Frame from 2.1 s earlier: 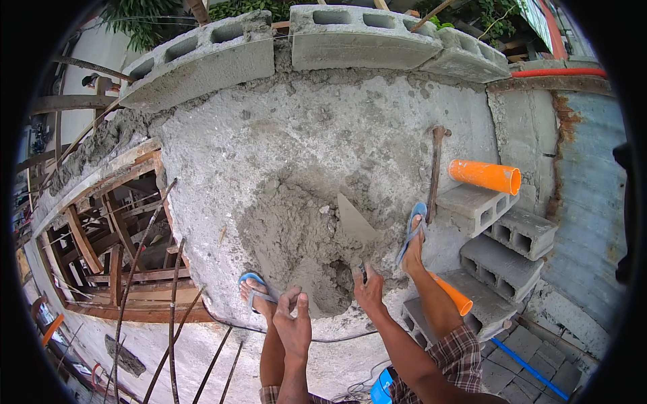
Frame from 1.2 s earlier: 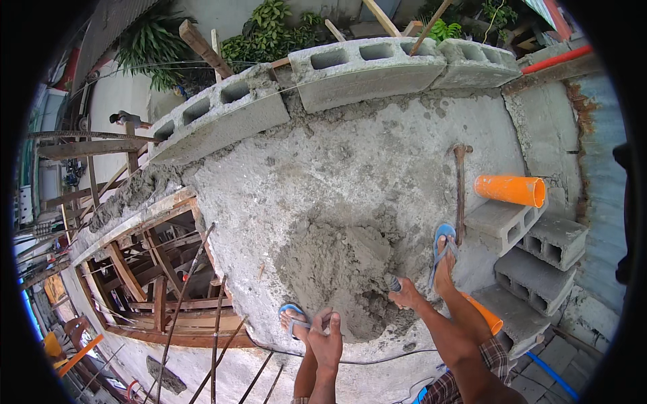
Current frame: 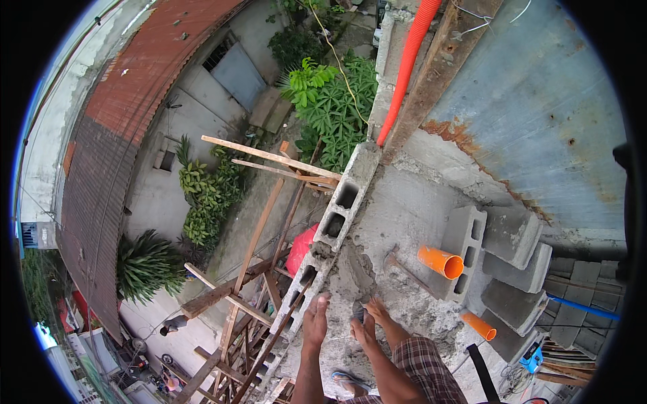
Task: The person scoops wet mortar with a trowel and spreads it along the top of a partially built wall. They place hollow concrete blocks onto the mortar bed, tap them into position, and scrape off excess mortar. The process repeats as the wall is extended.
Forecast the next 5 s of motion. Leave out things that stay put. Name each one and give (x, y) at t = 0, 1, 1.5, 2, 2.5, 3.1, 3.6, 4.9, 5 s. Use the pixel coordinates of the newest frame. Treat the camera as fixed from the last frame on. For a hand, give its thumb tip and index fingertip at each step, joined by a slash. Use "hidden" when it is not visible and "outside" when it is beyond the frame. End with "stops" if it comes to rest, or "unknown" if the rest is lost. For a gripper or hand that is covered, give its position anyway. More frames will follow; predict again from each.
pointed metal trowel with dark handle: (357, 290) (341, 236) (352, 233) (346, 244) (417, 355) (412, 379) (385, 398) (346, 238) (343, 213)
left hand: (320, 299)/(326, 296) (331, 189)/(331, 199) (330, 194)/(331, 200) (326, 207)/(326, 214) (354, 337)/(356, 329) (364, 377)/(358, 370) (365, 382)/(361, 376) (328, 192)/(326, 197) (330, 182)/(324, 186)
right hand: (352, 318)/(355, 313) (332, 264)/(342, 257) (351, 270)/(359, 260) (346, 282)/(355, 268) (402, 372)/(407, 371) (401, 387)/(393, 389) (377, 398)/(369, 399) (332, 263)/(338, 264) (320, 243)/(330, 244)

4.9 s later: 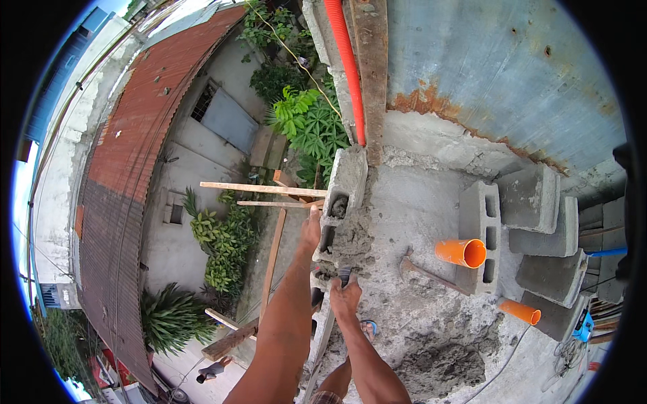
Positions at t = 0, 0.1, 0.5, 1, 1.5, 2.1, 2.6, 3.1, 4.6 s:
pointed metal trowel with dark handle: (347, 250) (337, 224) (365, 219) (346, 267) (348, 255) (441, 384) (431, 387) (441, 393) (346, 279)
left hand: (314, 204)/(317, 211) (315, 194)/(314, 201) (314, 200)/(320, 205) (314, 225)/(321, 227) (313, 221)/(314, 223) (387, 341)/(379, 324) outside/(397, 393) outside/(370, 402) (311, 266)/(314, 264)
right hand: (337, 281)/(344, 280) (319, 261)/(331, 260) (357, 261)/(368, 245) (350, 307)/(359, 283) (358, 297)/(364, 277) (430, 398)/(430, 401) (422, 400)/(422, 402) outside (340, 319)/(350, 304)

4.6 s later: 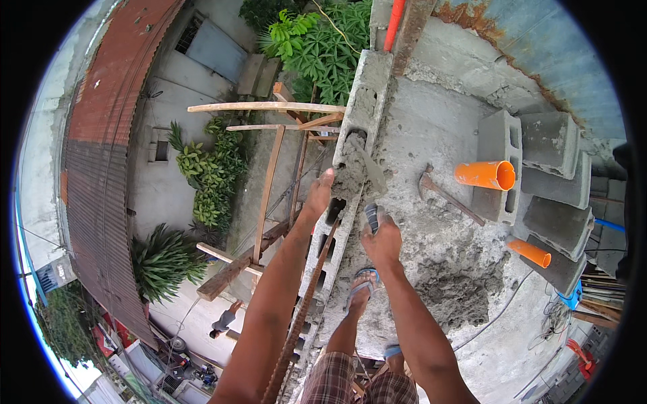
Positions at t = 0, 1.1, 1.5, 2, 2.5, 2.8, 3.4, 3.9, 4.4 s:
pointed metal trowel with dark handle: (374, 187) (356, 218) (380, 176) (381, 151) (371, 201) (378, 263) (435, 326) (428, 322) (430, 327)
left hand: (331, 172)/(330, 173) (347, 181)/(340, 170) (335, 162)/(332, 147) (338, 169)/(337, 150) (335, 179)/(338, 169) (315, 208)/(322, 193) (323, 295)/(314, 284) (396, 351)/(388, 343) (356, 320)/(357, 315)
right hand: (366, 235)/(378, 217) (360, 254)/(362, 246) (384, 225)/(392, 201) (399, 199)/(399, 174) (375, 253)/(381, 231) (375, 309)/(385, 292) (428, 345)/(427, 347) (423, 335)/(422, 340) (425, 345)/(426, 342)

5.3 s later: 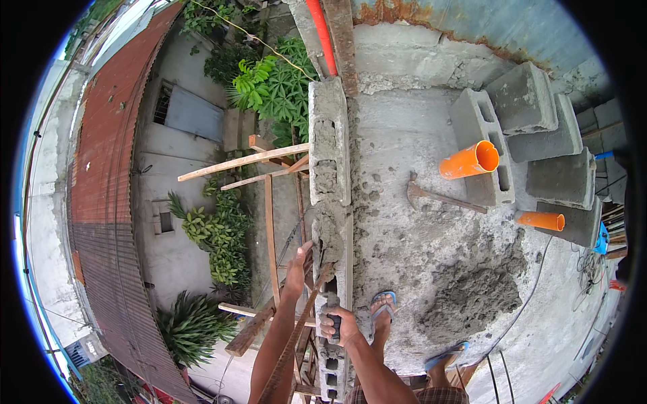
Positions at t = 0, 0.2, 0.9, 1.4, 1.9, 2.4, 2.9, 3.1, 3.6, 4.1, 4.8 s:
pointed metal trowel with dark handle: (331, 278) (330, 312) (360, 259) (376, 312) (455, 322) (443, 328) (465, 336) (450, 342) (323, 287) (350, 311) (353, 251)
left hand: (300, 247)/(312, 244) (303, 250)/(311, 246) (308, 234)/(315, 231) (328, 289)/(325, 280) (441, 379)/(436, 371) (450, 352)/(439, 350) (429, 354)/(422, 347) (358, 363)/(359, 355) (280, 250)/(296, 245) (308, 241)/(308, 233) (309, 259)/(310, 248)
right hand: (330, 309)/(327, 314) (345, 344)/(343, 346) (373, 304)/(375, 282) (387, 352)/(392, 335) (453, 342)/(453, 345) (449, 350)/(451, 349) (461, 361)/(463, 357) (450, 369)/(454, 364) (320, 320)/(323, 323) (363, 351)/(367, 338) (385, 289)/(388, 275)

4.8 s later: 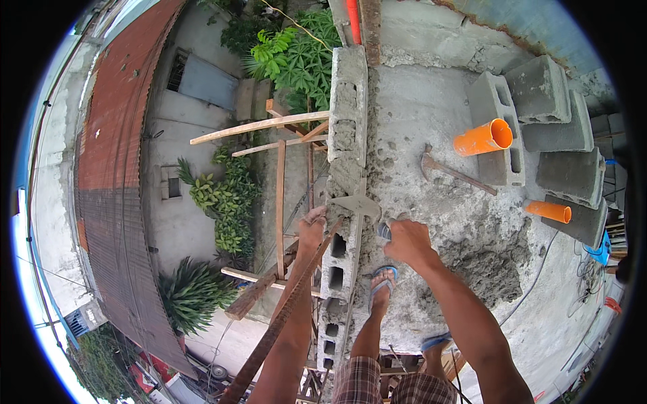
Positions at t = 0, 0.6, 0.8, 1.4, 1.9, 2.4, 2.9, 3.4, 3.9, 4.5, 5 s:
pointed metal trowel with dark handle: (366, 209) (354, 247) (355, 246) (389, 209) (381, 225) (354, 238) (498, 298) (486, 300) (478, 327) (468, 307) (481, 316)
left hand: (320, 217)/(322, 207) (292, 217)/(319, 218) (299, 223)/(322, 223) (323, 228)/(324, 216) (332, 217)/(332, 205) (318, 235)/(317, 234) (415, 350)/(414, 329) (442, 352)/(438, 343) (432, 342)/(424, 335) (445, 342)/(437, 337) (427, 343)/(421, 334)
right hand: (395, 249)/(398, 236) (381, 280)/(384, 266) (387, 282)/(390, 268) (412, 251)/(411, 236) (392, 273)/(393, 254) (386, 278)/(380, 262) (489, 313)/(487, 317) (472, 320)/(480, 316) (470, 334)/(471, 337) (457, 325)/(457, 327) (467, 335)/(469, 333)

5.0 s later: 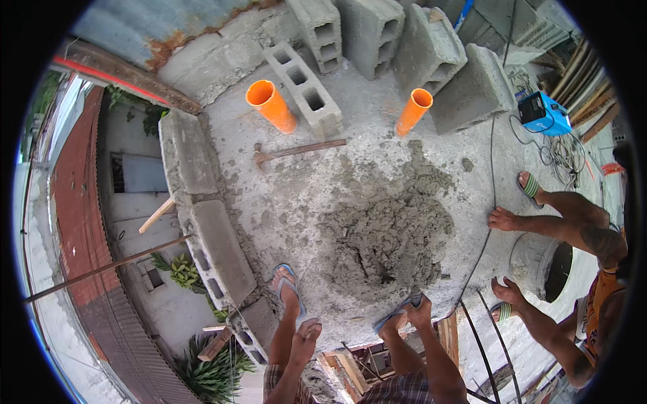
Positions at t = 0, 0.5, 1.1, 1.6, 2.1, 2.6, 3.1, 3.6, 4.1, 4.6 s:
pointed metal trowel with dark handle: (416, 274) (299, 294) (216, 284) (227, 266) (211, 250) (261, 306) (405, 293) (378, 284) (342, 302) (227, 302)
left hand: (320, 327)/(319, 320) (197, 294)/(211, 289) (192, 258)/(203, 253) (192, 263)/(203, 254) (181, 257)/(196, 252) (194, 290)/(202, 282) (345, 359)/(340, 343) (340, 335)/(330, 325) (239, 323)/(246, 317) (204, 275)/(213, 272)
right hand: (409, 302)/(411, 299) (306, 328)/(307, 327) (222, 320)/(228, 309) (238, 297)/(239, 278) (232, 290)/(231, 274) (273, 345)/(273, 330) (410, 316)/(417, 315) (381, 301)/(385, 298) (351, 335)/(353, 327) (228, 337)/(236, 330)

